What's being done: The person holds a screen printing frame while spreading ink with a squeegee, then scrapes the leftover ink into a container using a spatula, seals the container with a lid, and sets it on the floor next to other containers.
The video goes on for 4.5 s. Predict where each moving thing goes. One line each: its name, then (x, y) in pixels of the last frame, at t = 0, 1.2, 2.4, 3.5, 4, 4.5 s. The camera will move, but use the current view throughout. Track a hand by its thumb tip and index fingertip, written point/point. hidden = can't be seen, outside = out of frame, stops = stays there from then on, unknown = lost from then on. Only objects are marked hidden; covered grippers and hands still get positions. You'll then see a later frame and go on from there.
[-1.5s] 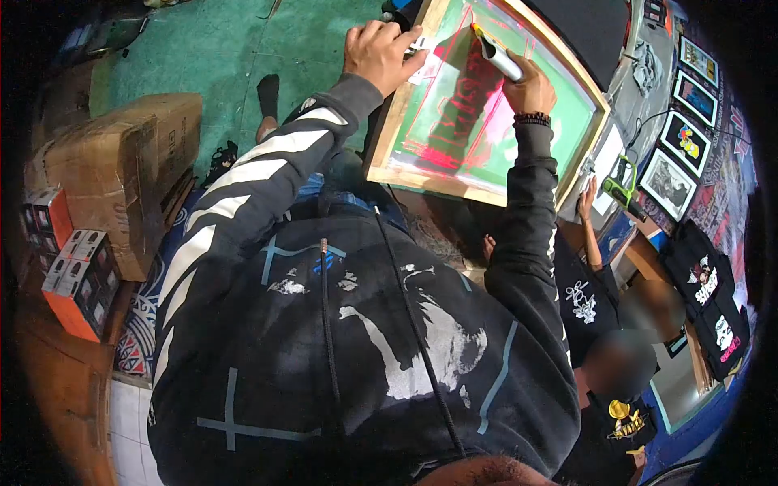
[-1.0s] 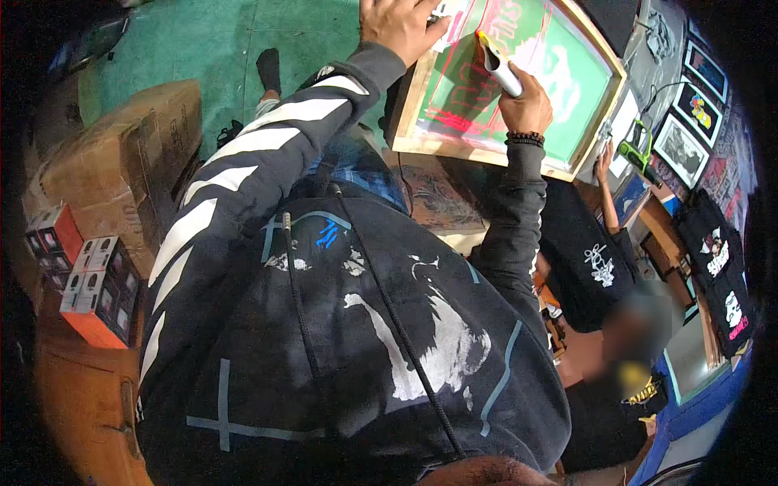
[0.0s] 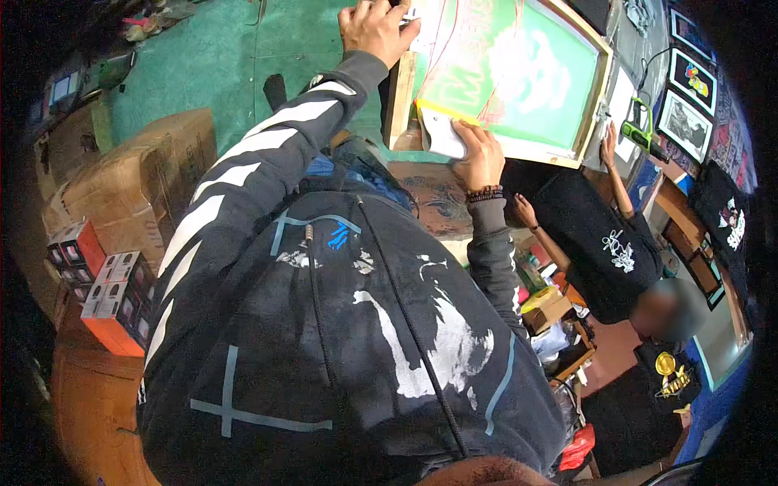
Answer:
wooden screen printing frame with green mesh: (501, 70) (518, 65) (523, 58) hidden hidden hidden
metal squeegee with yellow blade: (446, 129) (445, 135) (446, 146) stops
left hand: (419, 23)/(407, 3) outside outside unknown
right hand: (466, 151)/(458, 123) (467, 166)/(467, 148) (512, 145)/(502, 159) unknown

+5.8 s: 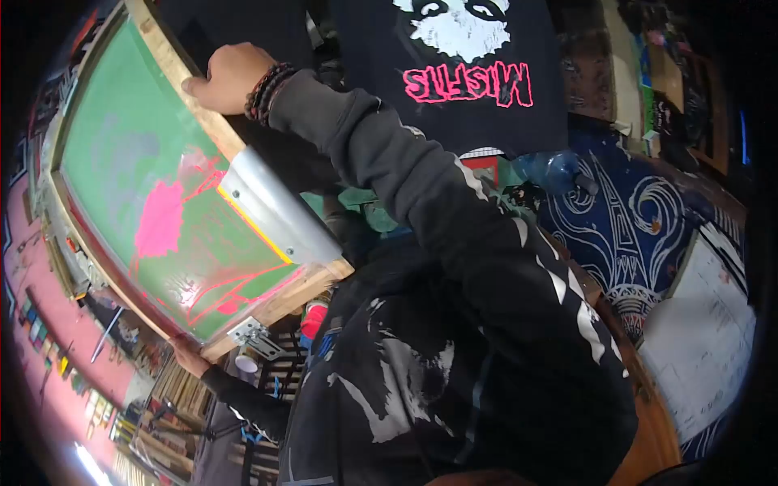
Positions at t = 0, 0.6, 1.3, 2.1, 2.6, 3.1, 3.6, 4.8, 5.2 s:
wooden screen printing frame with green mesh: (168, 200) (302, 132) (495, 19) (474, 19) (476, 47) (480, 47) (489, 58) (509, 79) (510, 89)
metal squeegee with yellow blade: (275, 209) (275, 209) (275, 209) (275, 209) (275, 209) (275, 209) (275, 209) (396, 102) (422, 100)
left hand: (171, 342)/(181, 333) (251, 319)/(260, 312) (378, 129)/(368, 159) (380, 119)/(364, 140) (377, 127)/(364, 146) (384, 127)/(372, 146) (391, 143)/(363, 151) (501, 172)/(484, 179) (499, 173)/(482, 179)
right hand: (187, 89)/(219, 87) (422, 9)/(433, 28) (576, 12)/(572, 27) (554, 9)/(553, 19) (550, 8)/(551, 20) (550, 9)/(554, 21) (596, 76)/(573, 62) (417, 80)/(397, 100) (440, 83)/(420, 102)

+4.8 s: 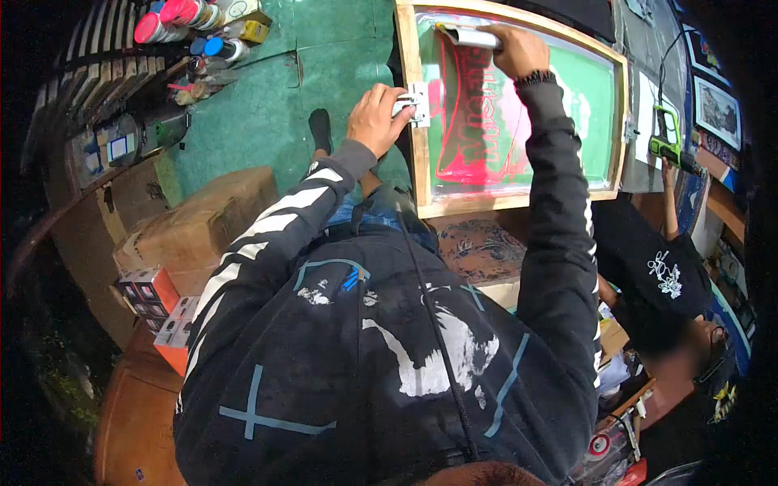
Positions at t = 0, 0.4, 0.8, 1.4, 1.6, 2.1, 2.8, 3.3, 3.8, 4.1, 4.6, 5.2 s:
wooden screen printing frame with green mesh: (517, 112) (509, 110) (506, 121) (504, 123) (506, 125) (517, 121) (524, 117) (527, 107) (535, 108) (534, 115) (506, 45) outside
metal squeegee with yellow blade: (469, 36) (469, 57) (473, 111) (475, 176) (475, 184) (471, 194) (475, 199) hidden hidden hidden hidden hidden
left hand: (412, 111)/(403, 94) (410, 109)/(401, 94) (411, 110)/(402, 93) (411, 111)/(401, 94) (411, 111)/(400, 94) (412, 112)/(402, 96) (436, 2)/outside (448, 13)/outside (480, 3)/outside outside outside unknown
right hand: (500, 47)/(483, 29) (493, 67)/(478, 47) (488, 135)/(477, 104) (492, 194)/(479, 172) (492, 205)/(479, 181) (491, 216)/(479, 190) (514, 229)/(518, 217) (470, 238)/(467, 218) (479, 261)/(475, 231) (482, 282)/(476, 248) (510, 240)/(498, 201) (492, 2)/outside

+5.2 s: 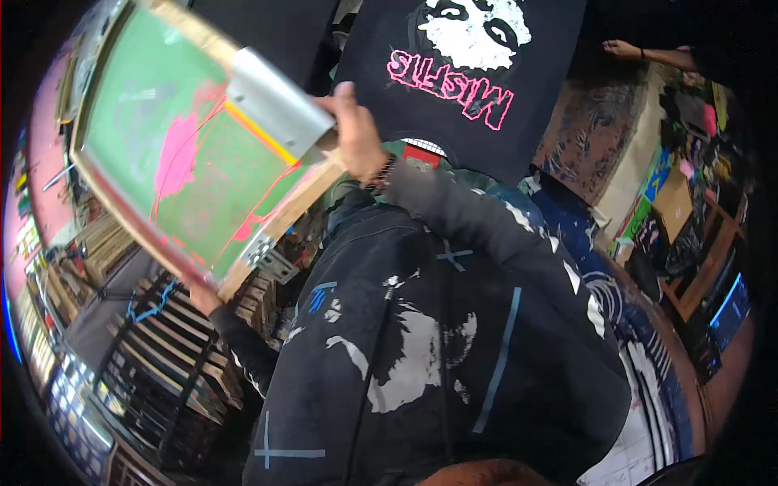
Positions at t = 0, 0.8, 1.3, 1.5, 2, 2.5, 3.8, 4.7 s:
wooden screen printing frame with green mesh: (197, 148) (110, 109) (100, 83) (89, 85) (87, 76) (108, 59) (152, 52) (156, 57)
left hand: (183, 273)/(197, 274) (104, 196)/(117, 201) (75, 171)/(92, 174) (68, 173)/(83, 174) (63, 168)/(77, 170) (73, 142)/(84, 137) (109, 119)/(112, 122) (109, 116)/(119, 120)
right hand: (340, 90)/(306, 108) (131, 62)/(146, 66) (83, 84)/(119, 51) (75, 94)/(104, 63) (82, 100)/(110, 69) (105, 143)/(144, 102) (180, 109)/(203, 90) (177, 105)/(200, 89)

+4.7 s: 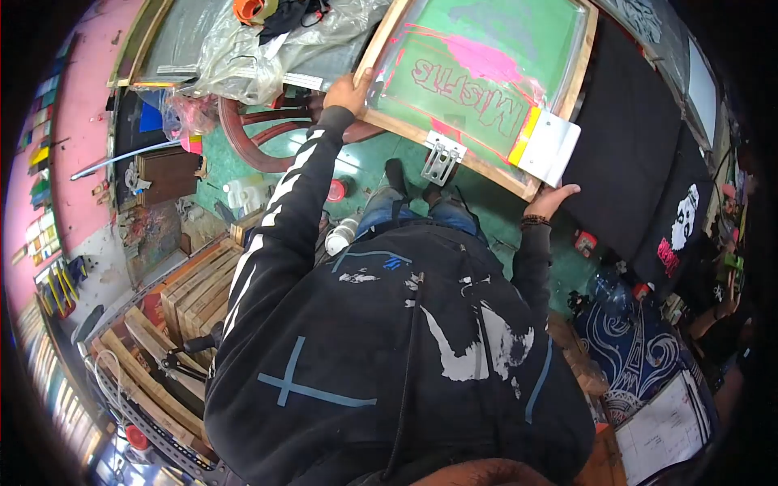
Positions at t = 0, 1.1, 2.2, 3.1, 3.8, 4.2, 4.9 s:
wooden screen printing frame with green mesh: (481, 63) (477, 51) (477, 51) (467, 41) (453, 33) (456, 26) (456, 26)
metal squeegee with yellow blade: (545, 145) (545, 145) (545, 145) (503, 146) (515, 136) (524, 102) (531, 56)
left hand: (372, 71)/(356, 86) (546, 223)/(562, 209) (618, 359)/(631, 307) (488, 159)/(461, 155) (486, 172)/(467, 167) (481, 255)/(479, 253) (432, 292)/(432, 308)
right hand: (579, 189)/(555, 165) (491, 263)/(486, 259) (579, 214)/(573, 201) (533, 119)/(504, 118) (528, 113)/(514, 108) (534, 100)/(524, 85) (548, 69)/(536, 52)

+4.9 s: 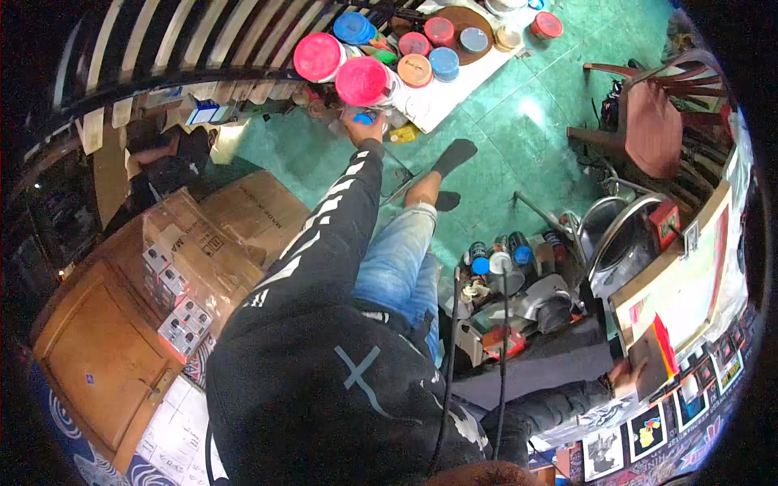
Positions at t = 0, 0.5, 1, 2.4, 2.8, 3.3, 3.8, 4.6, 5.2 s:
metal squeegee with yellow blade: (653, 357) (653, 369) (643, 370) (630, 334) (641, 328) (649, 334) (651, 338) (658, 346) (647, 349)
tub of pink ink: (367, 83) (364, 81) (356, 81) (735, 161) (749, 228) (749, 251) (741, 255) (736, 304) hidden
left hand: (384, 115)/(350, 111) (392, 90)/(360, 82) (399, 141)/(385, 125) unknown
right hand: (632, 359)/(647, 357) (643, 373)/(650, 367) (637, 370)/(647, 369) (654, 363)/(649, 363) (653, 362)/(647, 366) (645, 371)/(638, 368) (642, 379)/(638, 375) (637, 373)/(636, 373) (629, 382)/(633, 376)

